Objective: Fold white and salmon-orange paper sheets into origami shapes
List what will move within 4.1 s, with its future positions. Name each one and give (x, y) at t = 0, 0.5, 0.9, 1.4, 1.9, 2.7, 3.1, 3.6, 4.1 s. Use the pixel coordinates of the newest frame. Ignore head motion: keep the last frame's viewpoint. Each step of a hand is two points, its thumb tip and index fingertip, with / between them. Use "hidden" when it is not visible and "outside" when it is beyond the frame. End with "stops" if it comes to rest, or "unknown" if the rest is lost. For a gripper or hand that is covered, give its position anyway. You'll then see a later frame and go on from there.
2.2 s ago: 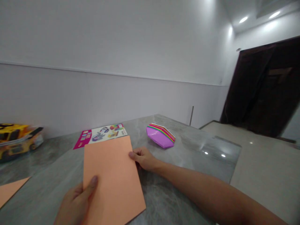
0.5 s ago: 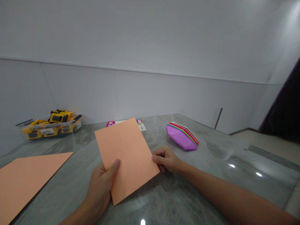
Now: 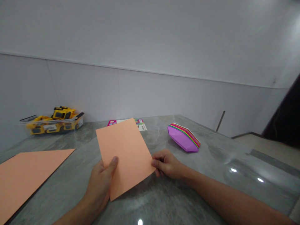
salmon-orange paper sheet: (125, 155) (122, 154) (125, 155) (130, 158) (132, 159) (134, 163) (135, 164) (133, 176) (134, 178)
left hand: (119, 159)/(120, 153) (116, 158)/(116, 152) (118, 159)/(117, 152) (123, 160)/(123, 155) (124, 161)/(124, 155) (128, 163)/(127, 158) (128, 165)/(128, 159) (125, 159)/(127, 158) (126, 161)/(127, 157)
right hand: (150, 162)/(155, 171) (152, 168)/(154, 177) (153, 167)/(157, 180) (151, 156)/(152, 161) (151, 152)/(152, 155) (154, 151)/(155, 153) (155, 150)/(156, 152) (152, 157)/(155, 158) (154, 154)/(157, 156)

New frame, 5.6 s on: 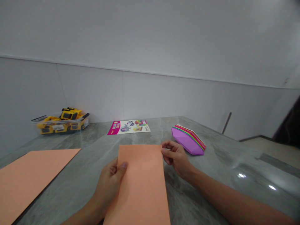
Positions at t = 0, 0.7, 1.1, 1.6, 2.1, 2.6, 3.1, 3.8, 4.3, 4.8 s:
right hand: (161, 150)/(162, 148) (162, 146)/(161, 148) (162, 146)/(161, 148) (163, 146)/(163, 150) (162, 146)/(163, 149) (161, 147)/(162, 148) (160, 148)/(159, 147) (159, 150)/(154, 150) stops

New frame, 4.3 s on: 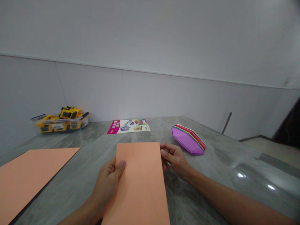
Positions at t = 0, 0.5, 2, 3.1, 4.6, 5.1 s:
salmon-orange paper sheet: (138, 180) (138, 180) (137, 180) (129, 196) hidden hidden
left hand: (130, 163)/(131, 158) (130, 163)/(130, 158) (130, 163)/(131, 157) (117, 170)/(113, 160) unknown
right hand: (159, 151)/(154, 149) (159, 151)/(154, 149) (158, 153)/(153, 149) (152, 169)/(147, 169) (139, 188)/(141, 193) (135, 178)/(137, 182)

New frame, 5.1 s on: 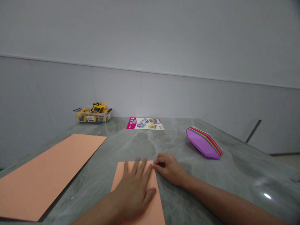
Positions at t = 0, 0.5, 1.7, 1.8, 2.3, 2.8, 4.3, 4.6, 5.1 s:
right hand: (154, 166)/(155, 170) (154, 159)/(152, 161) (166, 206)/(168, 210) (165, 204)/(168, 207) (162, 198)/(166, 198) (163, 199)/(166, 201) (159, 178)/(162, 180) (160, 181)/(162, 182) (160, 181)/(162, 184)

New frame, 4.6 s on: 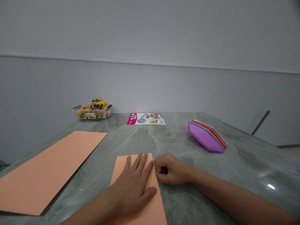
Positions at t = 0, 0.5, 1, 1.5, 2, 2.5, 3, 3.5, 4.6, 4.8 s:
salmon-orange paper sheet: (135, 186) (135, 186) (135, 185) (135, 186) (135, 186) (135, 187) (135, 188) (132, 185) (150, 145) (167, 132)
right hand: (160, 175)/(162, 177) (160, 175)/(162, 178) (162, 178)/(165, 180) (162, 179)/(164, 181) (165, 192)/(167, 195) (171, 212)/(174, 211) outside (157, 194)/(163, 198) (157, 162)/(160, 171) (162, 150)/(161, 157)

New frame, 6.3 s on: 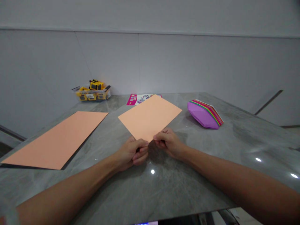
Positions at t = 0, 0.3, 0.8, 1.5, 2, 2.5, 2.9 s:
salmon-orange paper sheet: (150, 116) (150, 113) (149, 119) (149, 115) (146, 118) (146, 115) (159, 110)
left hand: (149, 144)/(139, 153) (149, 143)/(140, 153) (150, 142)/(138, 156) (149, 143)/(137, 155) (147, 142)/(134, 154) (150, 142)/(141, 158) (151, 138)/(149, 151)
right hand: (154, 138)/(160, 145) (155, 137)/(158, 144) (155, 137)/(159, 143) (163, 131)/(166, 134) (174, 116)/(179, 121) (164, 125)/(164, 142) (151, 130)/(154, 147)

